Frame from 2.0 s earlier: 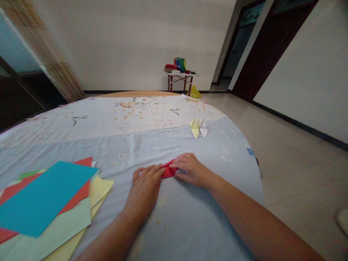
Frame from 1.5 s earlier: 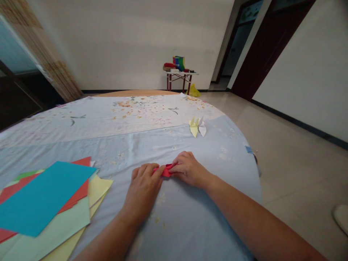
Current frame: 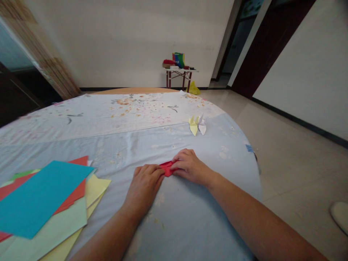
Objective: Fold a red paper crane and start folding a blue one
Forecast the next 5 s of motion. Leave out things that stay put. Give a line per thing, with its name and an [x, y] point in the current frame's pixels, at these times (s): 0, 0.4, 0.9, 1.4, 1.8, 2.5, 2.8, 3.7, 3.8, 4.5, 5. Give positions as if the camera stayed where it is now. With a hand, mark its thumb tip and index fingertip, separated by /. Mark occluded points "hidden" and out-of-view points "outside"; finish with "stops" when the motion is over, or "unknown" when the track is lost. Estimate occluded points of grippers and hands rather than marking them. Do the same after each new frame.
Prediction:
left hand: [164, 176]/[168, 174] [164, 174]/[166, 174] [163, 171]/[164, 173] [164, 171]/[163, 174] [164, 169]/[162, 174] [164, 170]/[162, 174] [164, 170]/[162, 174] [164, 170]/[162, 174] [164, 170]/[162, 174] [167, 181]/[169, 172] [166, 181]/[169, 173]
right hand: [173, 174]/[171, 170] [173, 173]/[172, 170] [171, 172]/[173, 170] [170, 168]/[173, 168] [169, 166]/[173, 168] [169, 168]/[173, 169] [169, 169]/[173, 169] [168, 169]/[172, 169] [168, 169]/[172, 169] [168, 169]/[173, 167] [175, 165]/[181, 164]

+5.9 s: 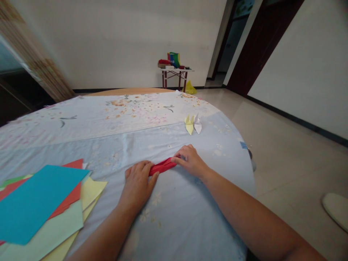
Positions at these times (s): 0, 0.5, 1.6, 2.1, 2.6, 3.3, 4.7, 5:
red origami paper: [163, 166] [154, 156] [154, 167] [154, 165] [153, 161] [156, 165] stops
left hand: [157, 172]/[155, 165] [152, 167]/[150, 167] [154, 167]/[154, 170] [155, 167]/[155, 171] [153, 168]/[158, 165] [154, 169]/[156, 165] [155, 172]/[157, 170] [152, 170]/[155, 169]
right hand: [171, 160]/[174, 160] [161, 158]/[161, 161] [159, 166]/[158, 163] [159, 166]/[159, 166] [155, 170]/[154, 167] [157, 168]/[157, 165] [163, 167]/[162, 165] [163, 168]/[160, 168]

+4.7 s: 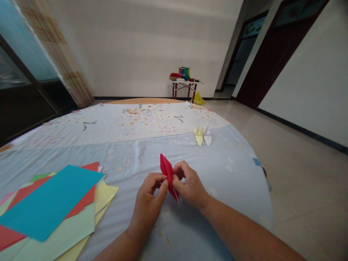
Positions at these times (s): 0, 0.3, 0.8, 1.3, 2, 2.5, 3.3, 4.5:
red origami paper: [169, 178] [169, 178] [168, 177] [167, 179] [169, 187] [172, 187] stops
left hand: [167, 182]/[168, 180] [165, 179]/[167, 178] [167, 181]/[168, 180] [166, 176]/[160, 171] [170, 182]/[164, 174] [171, 190]/[177, 186] [168, 199]/[177, 186] [168, 196]/[180, 188]
right hand: [174, 177]/[174, 176] [175, 178]/[172, 178] [173, 180]/[169, 178] [170, 178]/[168, 174] [173, 183]/[170, 171] [174, 185]/[174, 173] [168, 173]/[174, 159] [171, 198]/[175, 168]

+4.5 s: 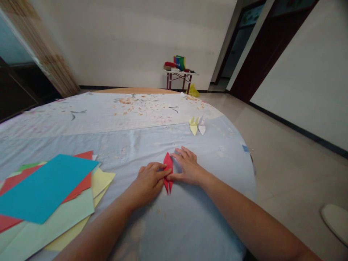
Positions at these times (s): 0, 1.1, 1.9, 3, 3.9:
left hand: [164, 179]/[175, 172] [169, 179]/[173, 172] [167, 184]/[174, 171] [170, 181]/[174, 169] [174, 182]/[177, 173]
right hand: [167, 181]/[170, 155] [173, 193]/[172, 189] [176, 179]/[173, 175] [174, 181]/[173, 170] [178, 180]/[174, 177]

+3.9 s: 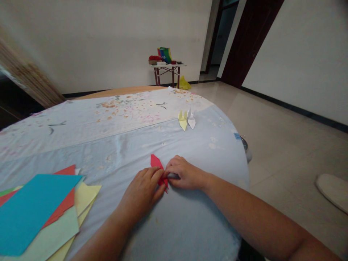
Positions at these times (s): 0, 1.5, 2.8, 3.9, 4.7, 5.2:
red origami paper: [160, 170] [158, 170] [160, 175] [160, 174] [159, 175] [152, 171]
left hand: [164, 185]/[167, 175] [160, 183]/[164, 179] [166, 214]/[165, 175] [166, 192]/[165, 174] [166, 199]/[164, 176] [148, 173]/[145, 162]
right hand: [168, 182]/[165, 180] [161, 186]/[161, 184] [168, 193]/[159, 173] [160, 168]/[155, 163] [159, 163]/[155, 155] [161, 158]/[160, 157]

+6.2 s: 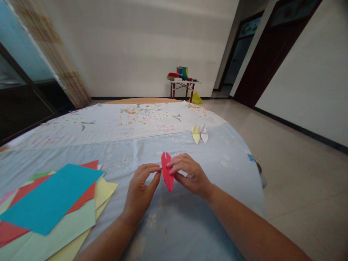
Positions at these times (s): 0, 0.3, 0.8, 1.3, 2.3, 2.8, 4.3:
red origami paper: [167, 172] [170, 180] [171, 179] [171, 179] [173, 181] stops
left hand: [159, 173]/[161, 170] [162, 179]/[167, 174] [166, 188]/[175, 180] [166, 191]/[174, 181] [169, 177]/[172, 177] [170, 180]/[169, 166] [173, 189]/[176, 181]
right hand: [172, 174]/[170, 176] [177, 184]/[172, 187] [178, 185]/[171, 184] [175, 187]/[173, 187] [174, 176]/[177, 181] stops

